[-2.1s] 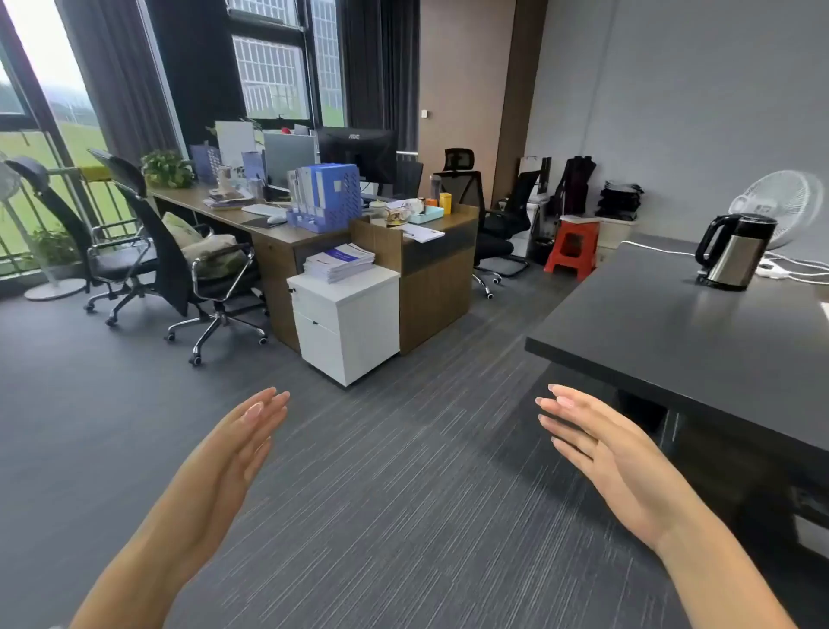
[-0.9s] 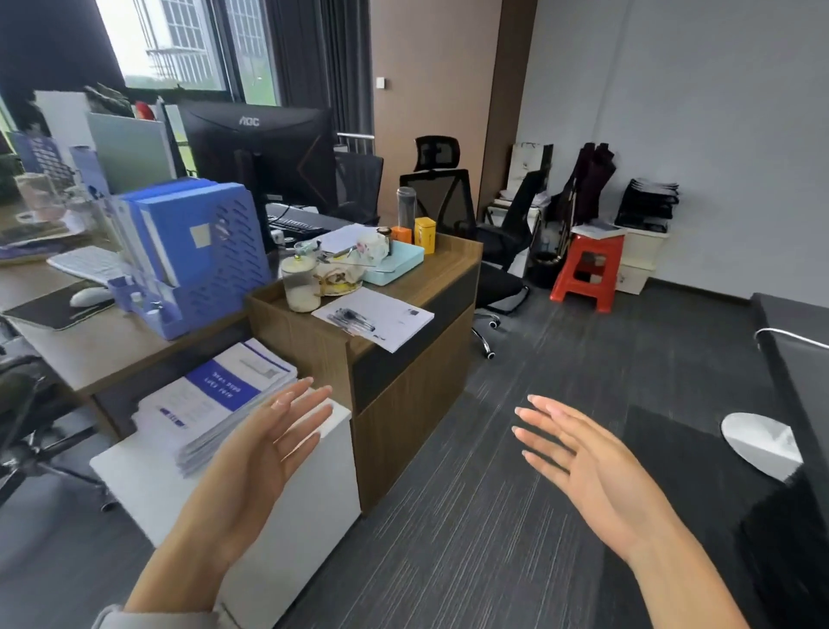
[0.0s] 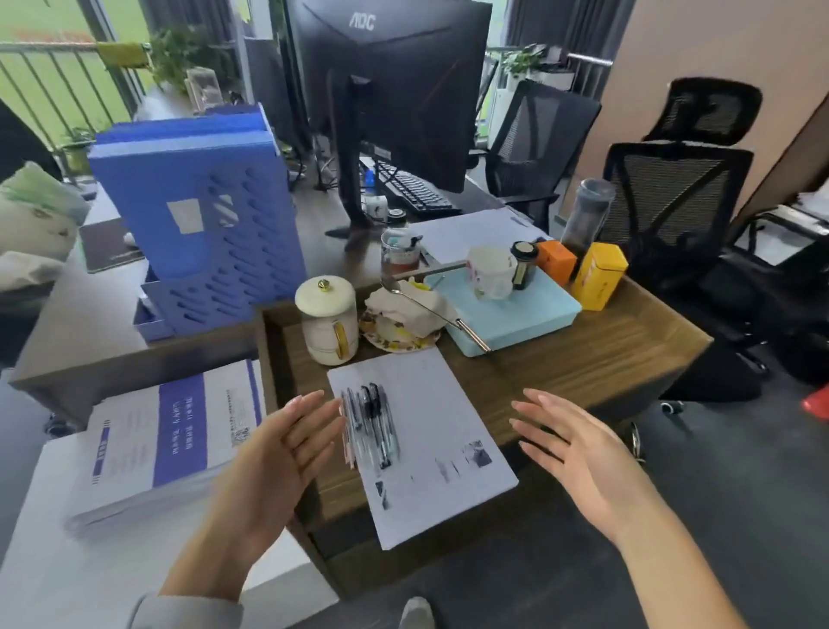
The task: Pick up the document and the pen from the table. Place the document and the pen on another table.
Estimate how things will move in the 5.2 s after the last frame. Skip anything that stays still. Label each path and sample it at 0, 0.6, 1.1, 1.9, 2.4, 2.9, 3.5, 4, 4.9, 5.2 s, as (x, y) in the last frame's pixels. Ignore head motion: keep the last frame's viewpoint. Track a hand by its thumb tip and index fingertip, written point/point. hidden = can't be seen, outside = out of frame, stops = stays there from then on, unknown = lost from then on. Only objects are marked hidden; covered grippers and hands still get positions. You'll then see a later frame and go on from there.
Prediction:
stack of white documents: (420, 438) (420, 438) (420, 438) (416, 427) (413, 432) (420, 434) (440, 408) (301, 447) hidden hidden
bunch of pens: (369, 425) (369, 425) (368, 418) (350, 428) (340, 433) (345, 430) (346, 423) (178, 567) hidden hidden
sheet printed with dark pictures: (420, 438) (420, 438) (420, 438) (416, 427) (413, 432) (420, 434) (440, 408) (301, 447) hidden hidden
left hand: (308, 407)/(334, 395) (362, 377)/(346, 386) (395, 413)/(332, 411) (381, 461)/(360, 451) (346, 444)/(335, 440) (350, 439)/(344, 433) (370, 413)/(364, 415) (264, 487)/(237, 530) unknown
right hand: (538, 400)/(520, 387) (461, 352)/(455, 355) (455, 399)/(465, 392) (446, 401)/(450, 402) (456, 410)/(470, 398) (464, 418)/(480, 431) (478, 388)/(466, 385) (362, 392)/(331, 409) unknown

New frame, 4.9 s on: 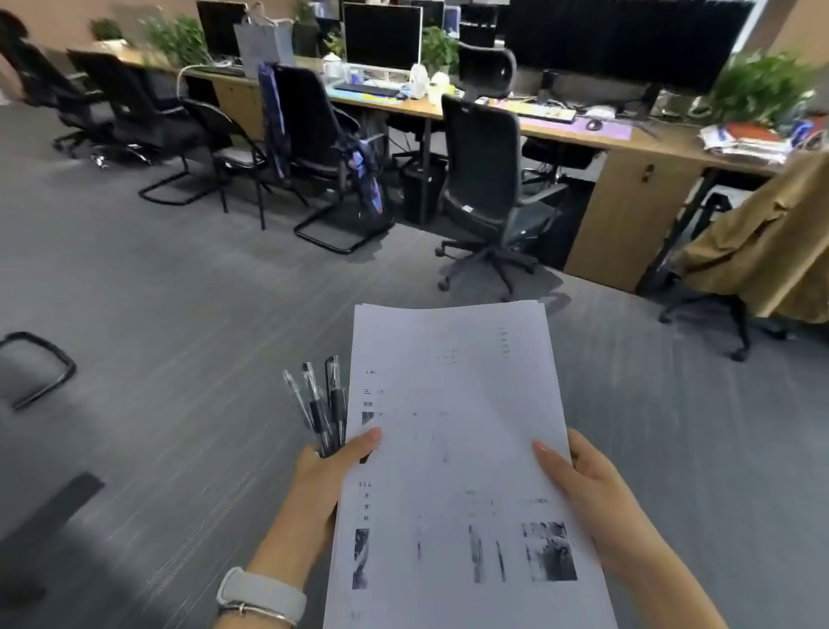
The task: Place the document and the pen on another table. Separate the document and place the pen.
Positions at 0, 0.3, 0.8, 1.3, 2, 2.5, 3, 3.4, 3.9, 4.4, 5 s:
stack of white documents: (460, 460) (406, 295) (252, 206) (108, 162) outside outside outside outside outside outside outside
bunch of pens: (324, 421) (304, 296) (173, 228) (37, 191) outside outside outside outside outside outside outside
sheet printed with dark pictures: (460, 460) (406, 301) (255, 217) (113, 176) outside outside outside outside outside outside outside
left hand: (387, 436)/(377, 437) (348, 291)/(345, 296) (206, 218)/(203, 222) (68, 186)/(64, 182) outside outside outside outside outside outside outside
right hand: (537, 443)/(525, 439) (446, 256)/(438, 260) (273, 177)/(267, 180) (120, 143)/(115, 147) outside outside outside outside outside outside outside

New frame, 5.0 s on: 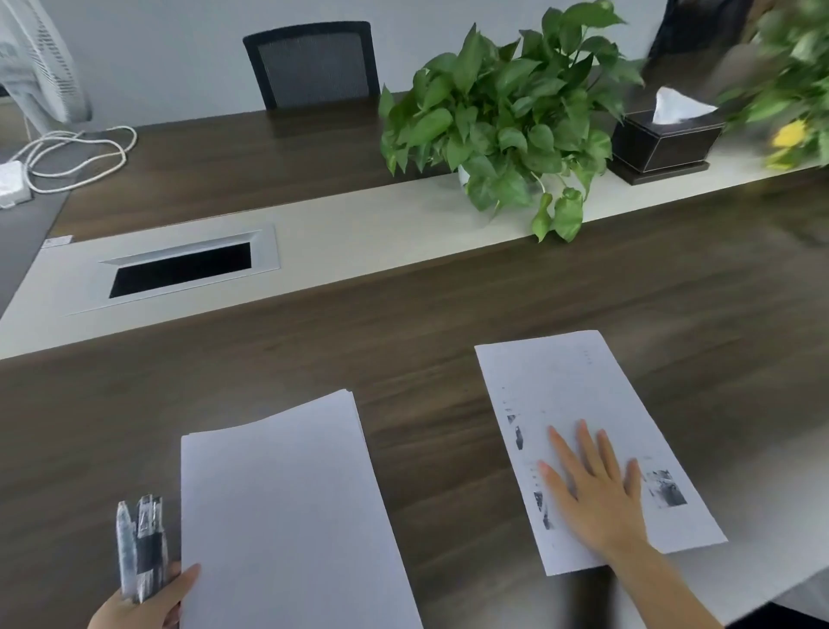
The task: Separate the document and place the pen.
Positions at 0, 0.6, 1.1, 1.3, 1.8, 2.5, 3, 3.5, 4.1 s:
stack of white documents: (288, 538) (289, 542) (223, 570) (233, 572) (234, 552) (235, 523) stops
bunch of pens: (143, 564) (134, 578) (84, 615) (87, 611) (244, 574) (432, 530) (463, 545) (453, 527) (318, 492)
sheet printed with dark pictures: (586, 441) (610, 435) (610, 435) (610, 435) (610, 435) (612, 433) (622, 434) stops
blank white sheet: (288, 538) (289, 542) (234, 567) (256, 555) (443, 477) (451, 466) (464, 472) (483, 487) (483, 487)
left hand: (216, 579)/(195, 550) (186, 573)/(136, 529) (142, 620)/outside (141, 618)/outside unknown
right hand: (548, 465)/(562, 418) (359, 506)/(393, 467) (319, 524)/(327, 547) (328, 523)/(330, 563) (509, 441)/(507, 463) (532, 466)/(551, 420) (559, 471)/(565, 423) (517, 452)/(514, 443) (339, 514)/(312, 520)

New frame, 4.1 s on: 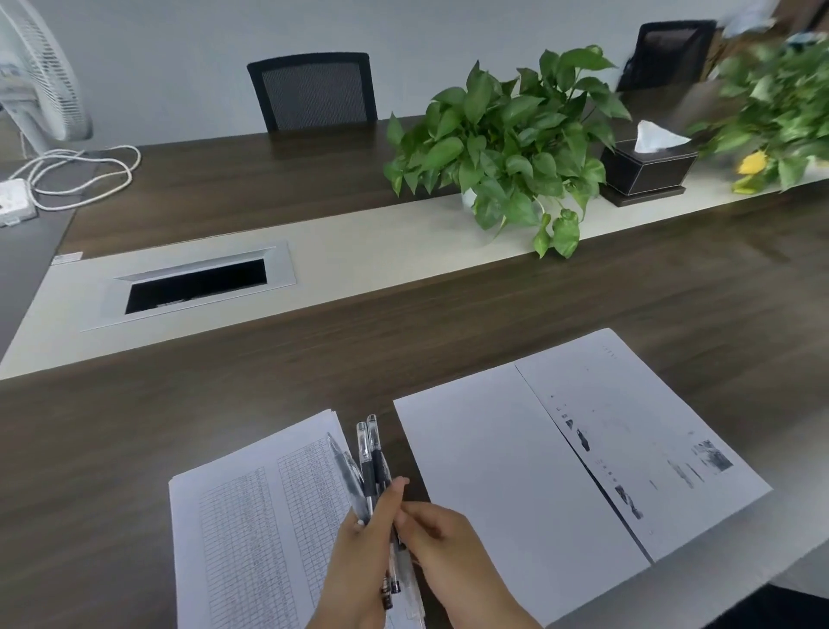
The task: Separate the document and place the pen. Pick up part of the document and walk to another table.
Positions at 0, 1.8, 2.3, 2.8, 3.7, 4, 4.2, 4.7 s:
stack of white documents: (278, 545) (278, 545) (282, 563) (150, 619) hidden hidden hidden outside
bunch of pens: (369, 490) hidden (158, 622) (186, 599) (538, 549) hidden hidden outside
sheet printed with tables: (278, 545) (278, 545) (277, 564) outside hidden hidden hidden outside
right hand: (394, 509)/(372, 513) (470, 503)/(473, 487) (351, 519)/(376, 480) (334, 538)/(372, 519) outside unknown

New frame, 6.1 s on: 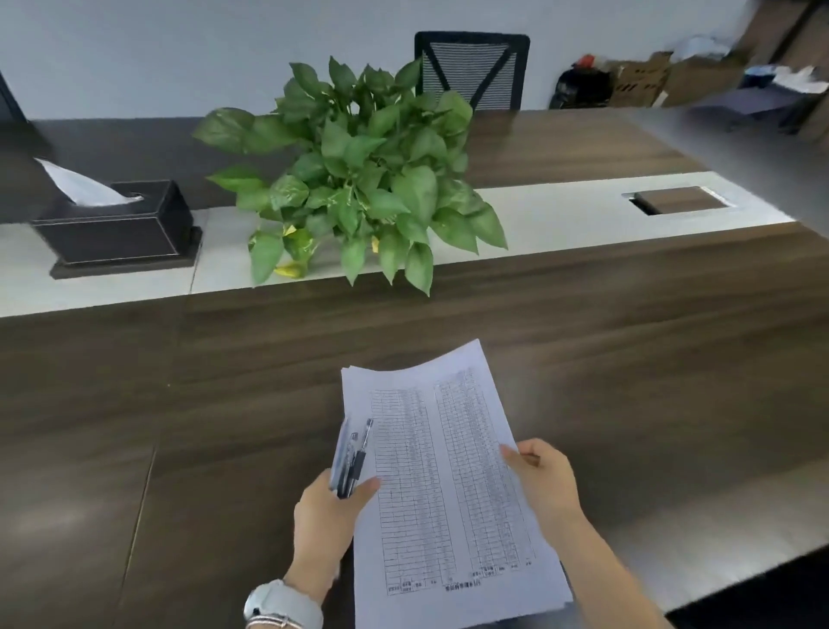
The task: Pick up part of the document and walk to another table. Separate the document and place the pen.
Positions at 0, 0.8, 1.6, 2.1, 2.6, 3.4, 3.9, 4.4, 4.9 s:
stack of white documents: (438, 480) (475, 471) (499, 407) (499, 407) (499, 407) (456, 461) (457, 434) stops
bunch of pens: (348, 467) (363, 483) hidden hidden (375, 473) (369, 487) (571, 464) (594, 459) (594, 464)
sheet printed with tables: (440, 480) (472, 474) (663, 435) (716, 393) stops
blank white sheet: hidden hidden (499, 407) (499, 407) (499, 407) (472, 449) (590, 410) (620, 400) (613, 408)
left hand: (377, 478)/(369, 479) (383, 484)/(379, 515) unknown
right hand: (501, 446)/(506, 462) (529, 423)/(528, 431) (642, 437)/(633, 412) (714, 400)/(687, 373) (626, 396)/(611, 386) (525, 436)/(516, 442) (635, 396)/(639, 402) (634, 424)/(630, 393) (707, 427)/(710, 403)

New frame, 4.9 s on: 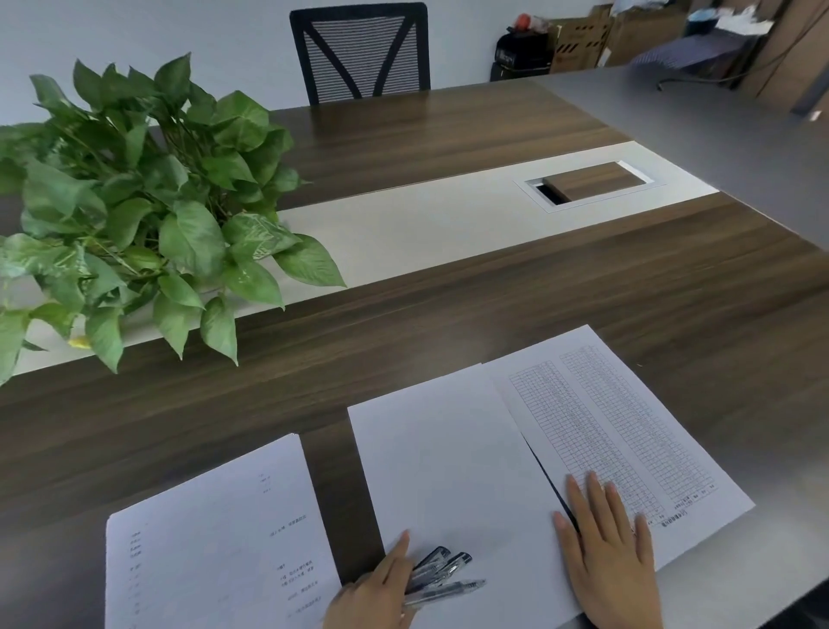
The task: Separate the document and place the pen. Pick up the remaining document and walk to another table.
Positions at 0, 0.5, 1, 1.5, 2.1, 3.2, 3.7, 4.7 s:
stack of white documents: (220, 564) (220, 564) (220, 564) (220, 564) (220, 564) outside outside hidden
bunch of pens: (431, 580) (440, 588) (314, 562) outside outside outside outside hidden
black gel pen: hidden hidden hidden (423, 505) (418, 513) (415, 540) hidden hidden
left hand: (420, 596)/(413, 544) (443, 620)/(442, 627) (353, 542)/(363, 546) outside outside outside outside unknown
right hand: (567, 516)/(583, 470) (564, 500)/(580, 480) (337, 610)/(320, 617) (437, 523)/(436, 518) (417, 547)/(434, 526) (293, 590)/(306, 578) outside unknown

